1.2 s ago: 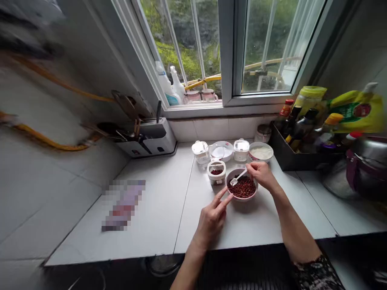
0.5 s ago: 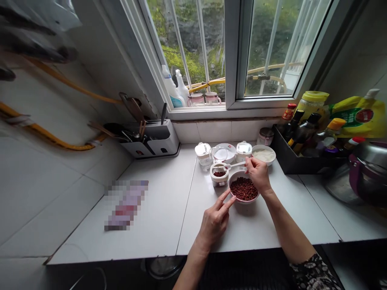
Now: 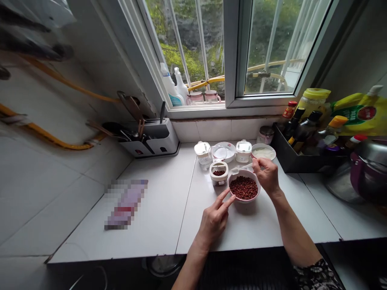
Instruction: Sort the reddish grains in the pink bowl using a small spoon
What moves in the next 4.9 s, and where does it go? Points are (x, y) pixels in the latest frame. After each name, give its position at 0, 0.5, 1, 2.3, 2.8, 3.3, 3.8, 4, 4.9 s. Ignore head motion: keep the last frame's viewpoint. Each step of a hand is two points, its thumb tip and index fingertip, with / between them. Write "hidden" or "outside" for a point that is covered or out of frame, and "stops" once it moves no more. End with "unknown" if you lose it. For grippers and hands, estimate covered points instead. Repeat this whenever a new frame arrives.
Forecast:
small white plastic spoon: (242, 168) (241, 181) (240, 184) (241, 179) (239, 181) (238, 182) (238, 185) (238, 186) (240, 177)
right hand: (253, 159)/(254, 171) (244, 169)/(249, 179) (243, 170)/(250, 181) (247, 166)/(255, 176) (244, 168)/(251, 178) (243, 169)/(249, 180) (244, 171)/(251, 181) (243, 172)/(250, 181) (247, 165)/(254, 176)

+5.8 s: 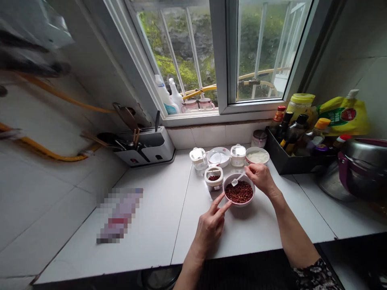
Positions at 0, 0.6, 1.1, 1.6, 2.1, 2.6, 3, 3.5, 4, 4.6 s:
small white plastic spoon: (238, 179) (235, 182) (235, 182) (234, 182) (234, 182) (234, 189) (235, 184) (233, 172) (223, 172) (235, 185)
right hand: (245, 167)/(251, 177) (240, 170)/(245, 180) (240, 170)/(246, 181) (240, 170)/(244, 181) (241, 170)/(248, 180) (238, 175)/(248, 183) (241, 170)/(249, 180) (241, 162)/(243, 173) (230, 167)/(232, 176) (236, 174)/(241, 183)

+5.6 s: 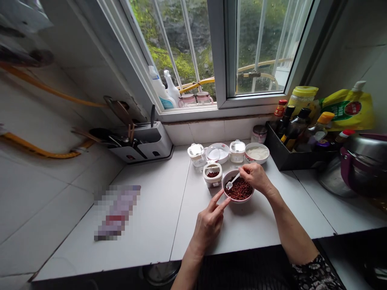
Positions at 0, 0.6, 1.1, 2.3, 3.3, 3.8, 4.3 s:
small white plastic spoon: (233, 181) (233, 178) (230, 165) (234, 183) (234, 181) (234, 180) (234, 172)
right hand: (239, 168)/(248, 178) (240, 165)/(248, 176) (240, 157)/(241, 168) (238, 170)/(246, 180) (240, 168)/(248, 177) (240, 167)/(248, 177) (240, 160)/(245, 172)

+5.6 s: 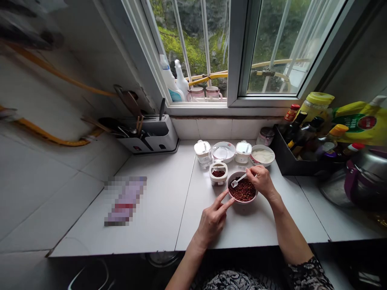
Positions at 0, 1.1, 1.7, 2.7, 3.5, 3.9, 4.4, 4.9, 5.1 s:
small white plastic spoon: (238, 180) (240, 172) (239, 170) (239, 181) (237, 182) (238, 181) (237, 167) (240, 166) (242, 175)
right hand: (245, 169)/(251, 179) (248, 161)/(250, 174) (250, 163)/(250, 174) (245, 169)/(250, 180) (244, 169)/(250, 180) (245, 168)/(252, 180) (247, 159)/(248, 171) (250, 163)/(250, 173) (248, 167)/(251, 177)

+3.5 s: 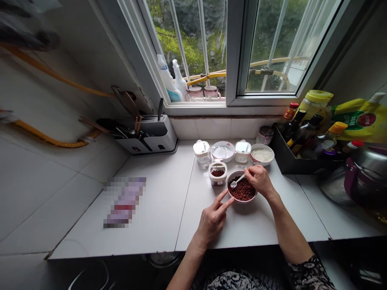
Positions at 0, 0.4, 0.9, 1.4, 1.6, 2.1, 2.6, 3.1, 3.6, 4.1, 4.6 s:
small white plastic spoon: (237, 181) (237, 180) (236, 166) (239, 166) (242, 175) (237, 179) (237, 179) (236, 182) (236, 186) (238, 183) (238, 183)
right hand: (244, 168)/(250, 180) (245, 167)/(252, 179) (246, 158)/(247, 170) (250, 162)/(249, 172) (248, 166)/(251, 176) (244, 168)/(248, 178) (245, 167)/(249, 177) (242, 169)/(249, 180) (242, 172)/(251, 181) (244, 170)/(252, 180) (244, 169)/(253, 180)

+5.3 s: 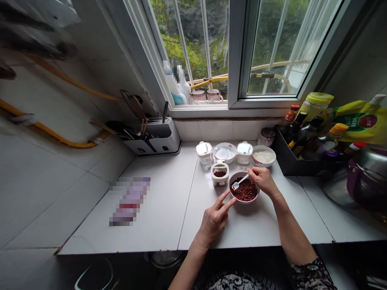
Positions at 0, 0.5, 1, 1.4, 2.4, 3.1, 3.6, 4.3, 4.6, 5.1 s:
small white plastic spoon: (239, 182) (232, 165) (244, 181) (242, 182) (241, 183) (240, 182) (233, 163) (251, 190) (245, 186) (243, 183)
right hand: (246, 169)/(253, 180) (240, 160)/(242, 170) (249, 169)/(255, 179) (247, 171)/(254, 181) (247, 170)/(255, 180) (247, 169)/(253, 181) (241, 159)/(242, 169) (253, 174)/(261, 185) (245, 173)/(252, 183) (245, 173)/(250, 182)

